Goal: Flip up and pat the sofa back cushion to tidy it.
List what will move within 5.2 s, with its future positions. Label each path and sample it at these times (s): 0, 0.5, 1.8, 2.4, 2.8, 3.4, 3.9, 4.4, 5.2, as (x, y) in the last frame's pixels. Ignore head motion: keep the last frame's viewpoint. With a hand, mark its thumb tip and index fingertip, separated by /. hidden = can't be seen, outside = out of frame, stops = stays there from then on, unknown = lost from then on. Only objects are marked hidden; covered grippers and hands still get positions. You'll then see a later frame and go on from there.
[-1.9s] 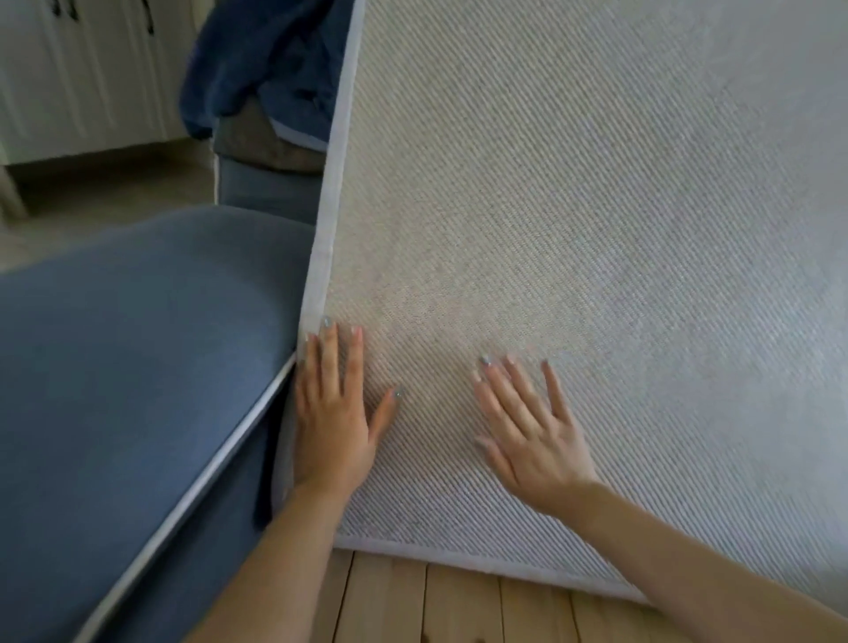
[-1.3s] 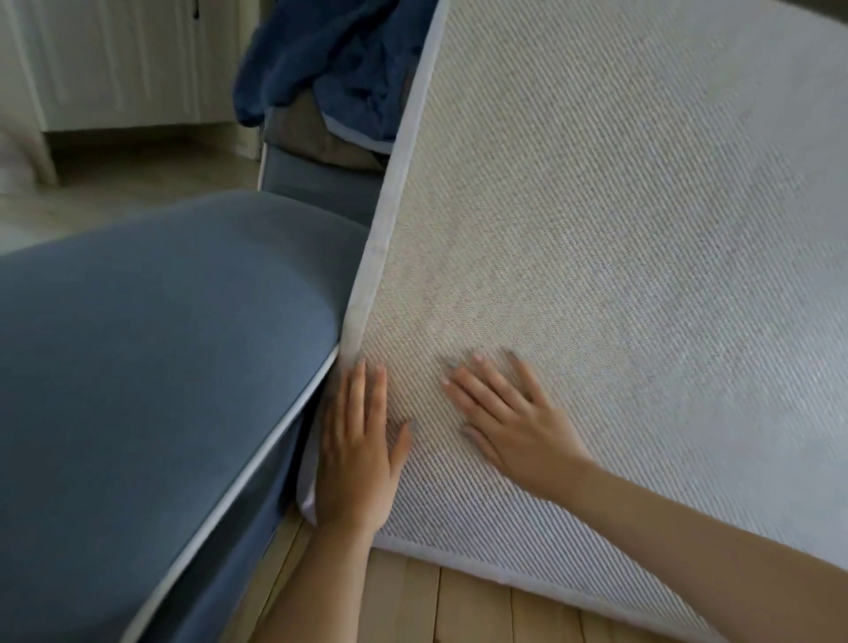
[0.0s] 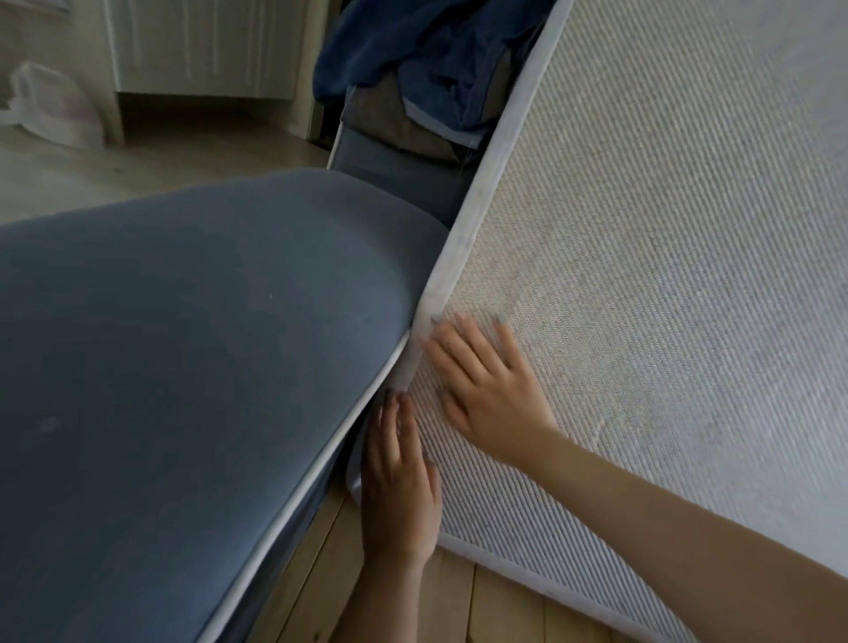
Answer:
light grey sofa seat cushion: (676, 278) (669, 283) (643, 300) (658, 304) (656, 308) (679, 323) (687, 335) (688, 341) (687, 350)
left hand: (431, 468)/(406, 403) (385, 470)/(364, 428) (356, 480)/(375, 467) (368, 489)/(390, 484) (401, 487)/(391, 488) (389, 513)/(394, 492) (426, 537)/(476, 525) (495, 538)/(508, 532) (500, 567)/(544, 562)
right hand: (439, 383)/(432, 329) (432, 450)/(410, 401) (432, 516)/(400, 472) (483, 551)/(440, 521) (492, 565)/(451, 530) (543, 587)/(501, 559) (569, 602)/(532, 569) (606, 603)/(561, 582) outside/(604, 626)

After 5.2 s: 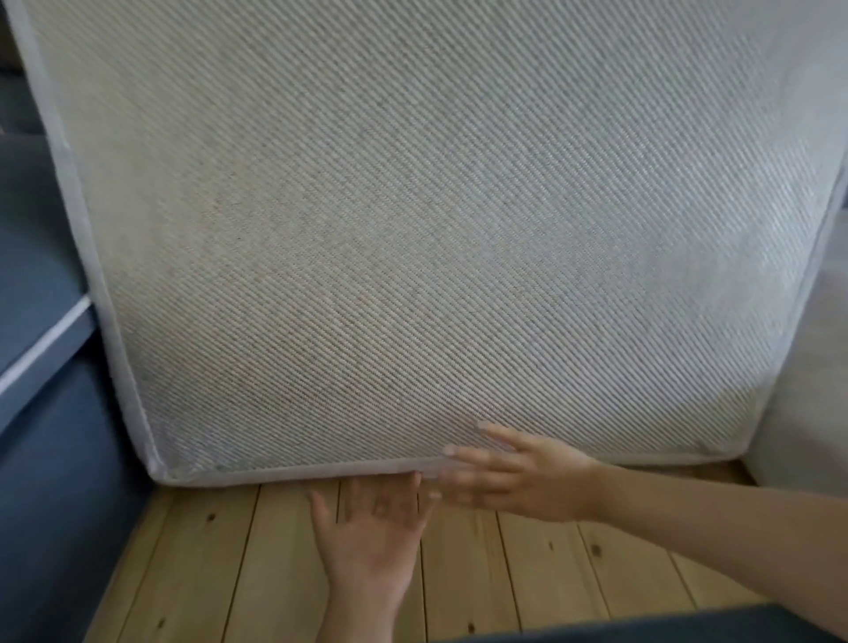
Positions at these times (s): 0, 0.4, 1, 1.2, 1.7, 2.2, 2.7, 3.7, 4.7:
light grey sofa seat cushion: (437, 172) (436, 173) (456, 215) (464, 219) (462, 225) (472, 217) (475, 214) (439, 191) (512, 143)
left hand: (318, 476)/(379, 446) (345, 467)/(382, 451) (378, 448)/(391, 460) (412, 461)/(401, 463) (391, 454)/(431, 460) (412, 434)/(444, 458) (411, 436)/(447, 455) (421, 444)/(448, 460) outside
right hand: (500, 481)/(442, 476) (495, 397)/(490, 343) (565, 400)/(619, 395) (582, 391)/(632, 389) (653, 408)/(699, 421) (671, 404)/(716, 408) (694, 391)/(744, 399) (684, 426)/(722, 443) (606, 19)/outside

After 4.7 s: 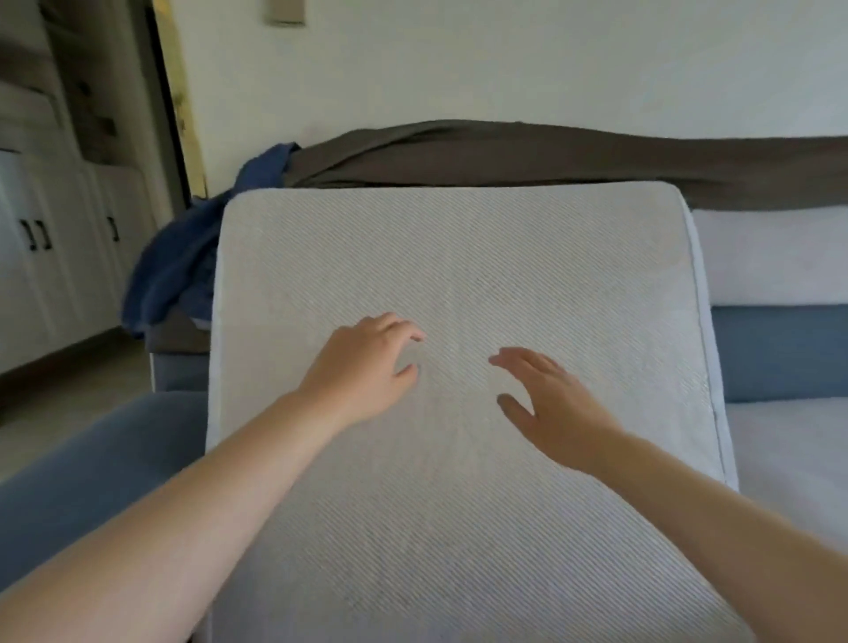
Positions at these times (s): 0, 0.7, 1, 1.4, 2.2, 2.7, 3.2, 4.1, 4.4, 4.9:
light grey sofa seat cushion: (464, 444) (448, 308) (466, 299) (482, 270) (533, 385) outside outside (524, 641) outside (466, 582)
left hand: (418, 362)/(421, 332) (422, 202)/(413, 200) (426, 201)/(414, 191) (439, 168)/(413, 154) (416, 90)/(404, 152) (410, 364)/(399, 414) (401, 303)/(402, 348) (433, 413)/(426, 480) (441, 596)/(431, 586) (413, 531)/(412, 513)
right hand: (498, 393)/(488, 351) (470, 206)/(471, 200) (474, 196)/(480, 190) (513, 117)/(505, 150) (501, 103)/(510, 163) (563, 390)/(545, 429) (540, 316)/(523, 359) (553, 346)/(533, 406) (591, 562)/(556, 543) (501, 507)/(490, 490)

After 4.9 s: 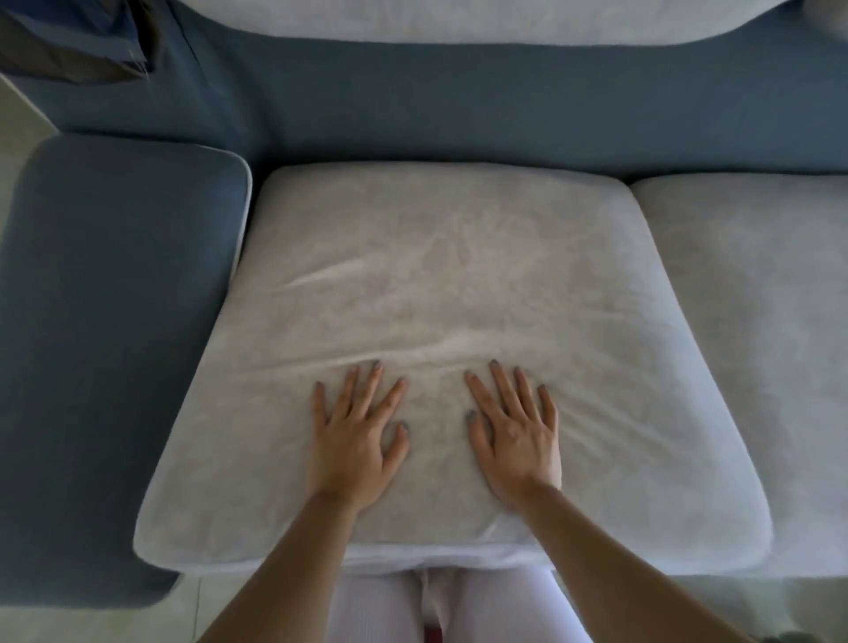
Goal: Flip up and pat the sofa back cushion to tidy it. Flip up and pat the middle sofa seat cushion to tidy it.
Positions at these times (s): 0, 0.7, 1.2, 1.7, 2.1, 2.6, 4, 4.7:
light grey sofa seat cushion: (444, 358) (447, 352) (449, 319) (426, 331) stops
light grey sofa seat cushion: (768, 358) (768, 358) (768, 358) (768, 358) (768, 358) (768, 358) (768, 358) (687, 373)
left hand: (400, 435)/(401, 393) (412, 513)/(408, 451) (381, 532)/(414, 439) (398, 501)/(399, 460) outside/(521, 606) outside outside (800, 563)/(824, 581)
right hand: (475, 418)/(472, 379) (463, 494)/(479, 449) (459, 515)/(438, 435) (465, 503)/(470, 462) outside/(631, 615) outside outside outside

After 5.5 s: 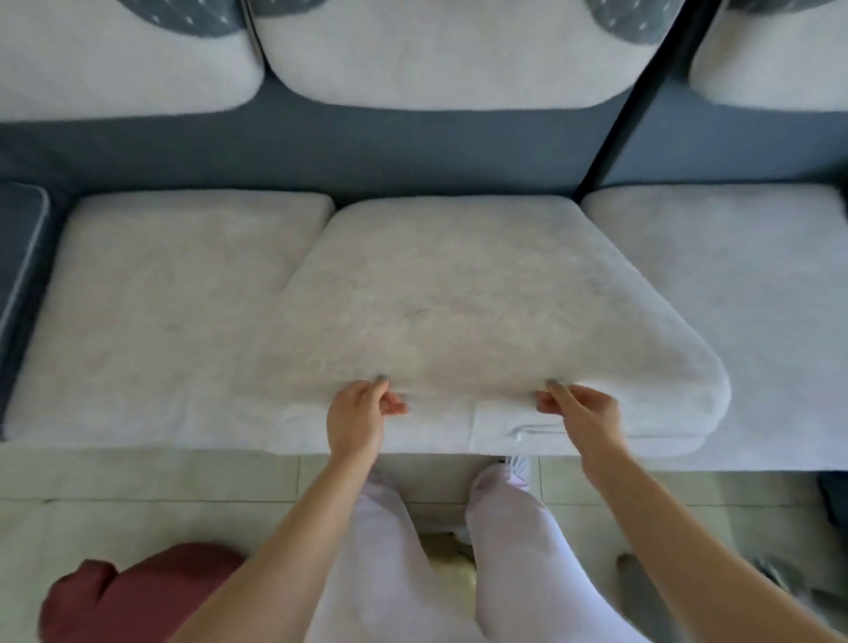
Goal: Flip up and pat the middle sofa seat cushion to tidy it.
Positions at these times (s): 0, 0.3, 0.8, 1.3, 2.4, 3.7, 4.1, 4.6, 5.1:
light grey sofa seat cushion: (477, 325) (478, 346) (476, 447) (480, 430) (421, 396) (430, 410) (430, 409) (430, 409) (436, 410)
left hand: (387, 377)/(398, 403) (376, 358)/(389, 392) (354, 454)/(360, 502) (359, 394)/(378, 435) (345, 311)/(340, 306) (379, 302)/(376, 299) (380, 300)/(383, 299) (395, 300)/(393, 301) (397, 301)/(393, 302)
right hand: (550, 384)/(541, 402) (592, 363)/(580, 381) (604, 472)/(593, 494) (548, 374)/(568, 396) (356, 298)/(357, 301) (394, 305)/(400, 314) (406, 285)/(409, 291) (419, 294)/(424, 301) (433, 308)/(439, 317)

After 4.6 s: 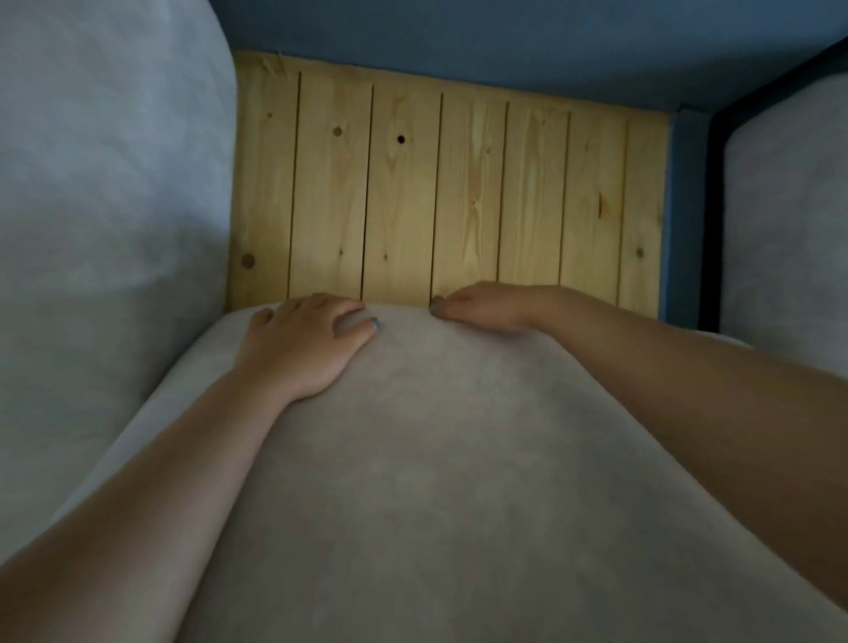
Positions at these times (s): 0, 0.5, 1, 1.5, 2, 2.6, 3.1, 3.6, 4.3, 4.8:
light grey sofa seat cushion: (424, 491) (454, 500) (500, 503) (505, 493) (518, 481) (526, 476) (521, 475) (536, 485) (564, 510) (545, 495)
left hand: (378, 314)/(367, 301) (383, 318)/(368, 306) (514, 332)/(486, 322) (522, 333)/(493, 310) (516, 325)/(487, 305) (514, 323)/(484, 305) (511, 321)/(484, 303) (507, 324)/(480, 307) (510, 327)/(481, 314) (508, 324)/(482, 314)
right hand: (434, 291)/(437, 297) (466, 330)/(467, 337) (556, 289)/(544, 293) (559, 287)/(554, 285) (579, 306)/(574, 307) (635, 275)/(639, 271) (663, 323)/(666, 326) (714, 334)/(732, 331) (701, 368)/(712, 341) (645, 339)/(660, 303)

